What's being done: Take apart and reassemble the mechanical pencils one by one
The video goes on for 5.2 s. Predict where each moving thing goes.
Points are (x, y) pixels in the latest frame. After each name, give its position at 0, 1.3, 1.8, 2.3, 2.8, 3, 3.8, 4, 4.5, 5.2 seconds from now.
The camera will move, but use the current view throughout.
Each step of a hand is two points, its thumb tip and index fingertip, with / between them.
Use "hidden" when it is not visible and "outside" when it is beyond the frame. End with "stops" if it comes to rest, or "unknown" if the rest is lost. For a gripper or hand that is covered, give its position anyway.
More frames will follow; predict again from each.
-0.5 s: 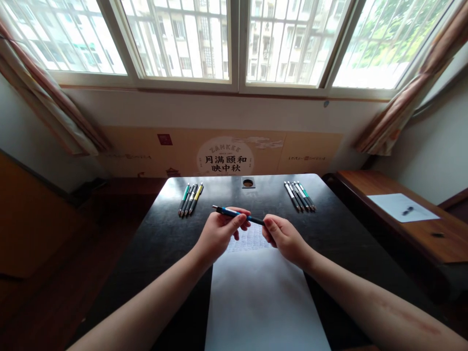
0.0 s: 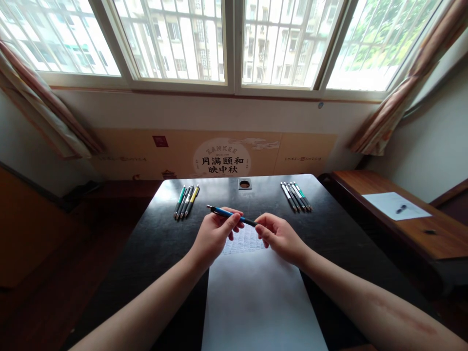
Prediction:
blue pencil barrel with black grip: (232, 215) (252, 214) (268, 220) (263, 220) (278, 228) (277, 230) (280, 228) (283, 226) (290, 219) (296, 217)
thin dark refill: hidden hidden hidden hidden hidden hidden hidden (250, 230) (254, 225) (253, 219)
left hand: (243, 215)/(243, 217) (247, 230)/(251, 229) (244, 228)/(245, 231) (240, 223)/(234, 237) (250, 236)/(246, 246) (248, 233)/(243, 247) (246, 234)/(244, 242) (242, 233)/(241, 241) (238, 229)/(238, 238) (234, 225)/(234, 235)
right hand: (255, 228)/(256, 234) (259, 221)/(262, 236) (267, 210)/(269, 228) (262, 221)/(262, 223) (260, 224)/(259, 228) (260, 236)/(261, 232) (261, 230)/(262, 229) (264, 229)/(265, 228) (277, 218)/(273, 214) (276, 209)/(275, 206)

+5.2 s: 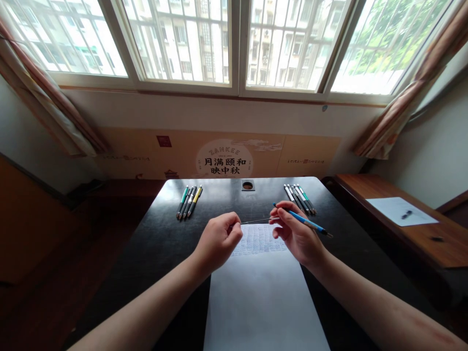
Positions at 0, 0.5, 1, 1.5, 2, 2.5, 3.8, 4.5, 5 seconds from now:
blue pencil barrel with black grip: (301, 219) (304, 218) (298, 221) (287, 237) (276, 253) (269, 240) (274, 238) (270, 250) (266, 266)
thin dark refill: (257, 220) (256, 218) (274, 259) (265, 281) (236, 270) (235, 257) (226, 254) (225, 259) hidden
white paper sheet with writing: (260, 292) (260, 292) (260, 292) (260, 292) (264, 298) (263, 280) (265, 274) stops
left hand: (238, 226)/(237, 237) (237, 224)/(236, 235) (229, 239)/(222, 246) (258, 278)/(258, 284) (241, 252)/(235, 260) (237, 240)/(235, 246) (233, 236)/(228, 243) (238, 237)/(238, 243) (244, 238)/(245, 242)
right hand: (281, 211)/(279, 207) (278, 212)/(285, 207) (272, 224)/(274, 219) (265, 229)/(263, 228) (263, 262)/(252, 243) (258, 257)/(249, 226) (263, 247)/(253, 223) (273, 238)/(260, 238) (263, 236)/(259, 237)

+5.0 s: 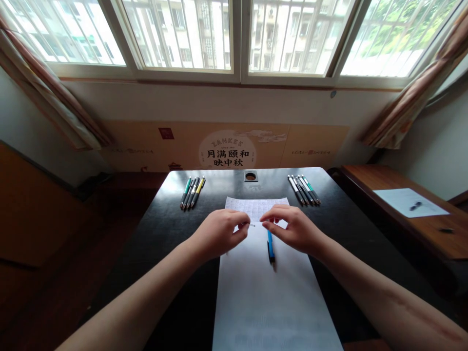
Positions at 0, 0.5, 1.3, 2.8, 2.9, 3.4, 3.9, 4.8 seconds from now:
small metal spring: (253, 226) (250, 229) (246, 233) hidden hidden hidden hidden (245, 237)
left hand: (246, 227)/(247, 231) (250, 229)/(252, 233) (238, 210)/(240, 211) (234, 205)/(240, 204) (234, 204)/(239, 204) (236, 216)/(240, 216) (236, 225)/(238, 230) (234, 223)/(237, 227)
right hand: (265, 225)/(261, 226) (258, 233)/(259, 233) (252, 233)/(251, 234) (248, 238)/(245, 235) (249, 240)/(245, 235) (255, 237)/(249, 243) (249, 239)/(244, 242) (251, 238)/(245, 239)

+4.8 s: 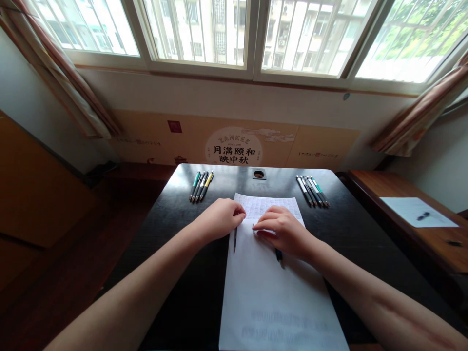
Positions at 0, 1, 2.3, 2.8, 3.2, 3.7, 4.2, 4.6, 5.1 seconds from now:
silver cone tip: hidden hidden hidden hidden (268, 212) hidden hidden hidden (279, 220)
left hand: (244, 217)/(246, 221) (250, 219)/(254, 220) (250, 218)/(254, 219) (255, 217)/(256, 215) (262, 220)/(268, 220) (266, 223)/(273, 223) (265, 225)/(266, 227) (270, 228)/(266, 230) (265, 221)/(260, 226)
right hand: (259, 233)/(254, 234) (266, 229)/(259, 229) (265, 231)/(260, 232) (271, 216)/(266, 214) (270, 215)/(264, 210) (271, 219)/(264, 214) (270, 223)/(266, 220) (271, 228)/(268, 226) (281, 225)/(278, 223)

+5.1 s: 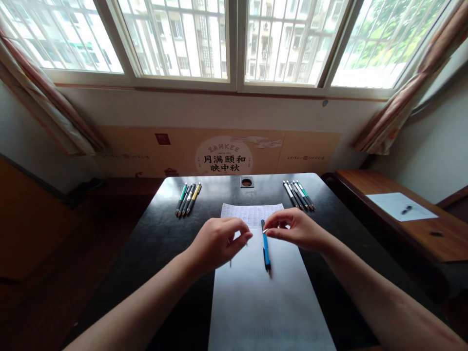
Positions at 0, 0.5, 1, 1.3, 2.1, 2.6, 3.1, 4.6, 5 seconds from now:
silver cone tip: (264, 231) (279, 237) stops
left hand: (249, 234)/(245, 239) (229, 210)/(227, 221) (216, 216)/(221, 218) (220, 219)/(226, 218) (219, 220)/(223, 221) (218, 225)/(223, 227) (217, 228)/(222, 232) (219, 224)/(226, 232) (222, 229)/(230, 236)
right hand: (265, 236)/(264, 234) (285, 238)/(278, 240) (289, 220)/(279, 227) (284, 227)/(277, 235) (269, 226)/(258, 230) (264, 240)/(254, 245) (263, 238)/(255, 243) (251, 249)/(245, 238) (248, 249)/(246, 243)

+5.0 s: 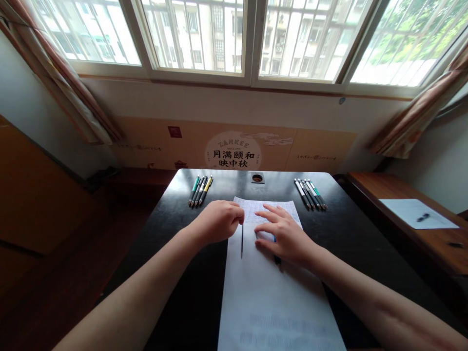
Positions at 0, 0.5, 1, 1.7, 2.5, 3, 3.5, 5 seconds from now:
blue pencil barrel with black grip: (277, 259) (277, 259) (277, 259) (277, 259) (277, 259) (277, 259) (277, 259) (264, 214)
thin dark refill: (242, 240) (243, 243) (253, 219) (264, 209) (262, 215) (269, 220) (276, 219) (296, 198)
left hand: (234, 220)/(241, 227) (239, 233)/(244, 237) (244, 218)/(245, 221) (248, 211)/(253, 211) (251, 216)/(257, 214) (266, 228)/(269, 222) (269, 224)/(266, 227) (255, 230)/(265, 218)
right hand: (258, 241)/(256, 235) (276, 217)/(272, 209) (280, 211)/(274, 207) (280, 213)/(282, 207) (277, 220)/(274, 217) (282, 216)/(273, 212) (287, 204)/(281, 205) (310, 184)/(304, 185)

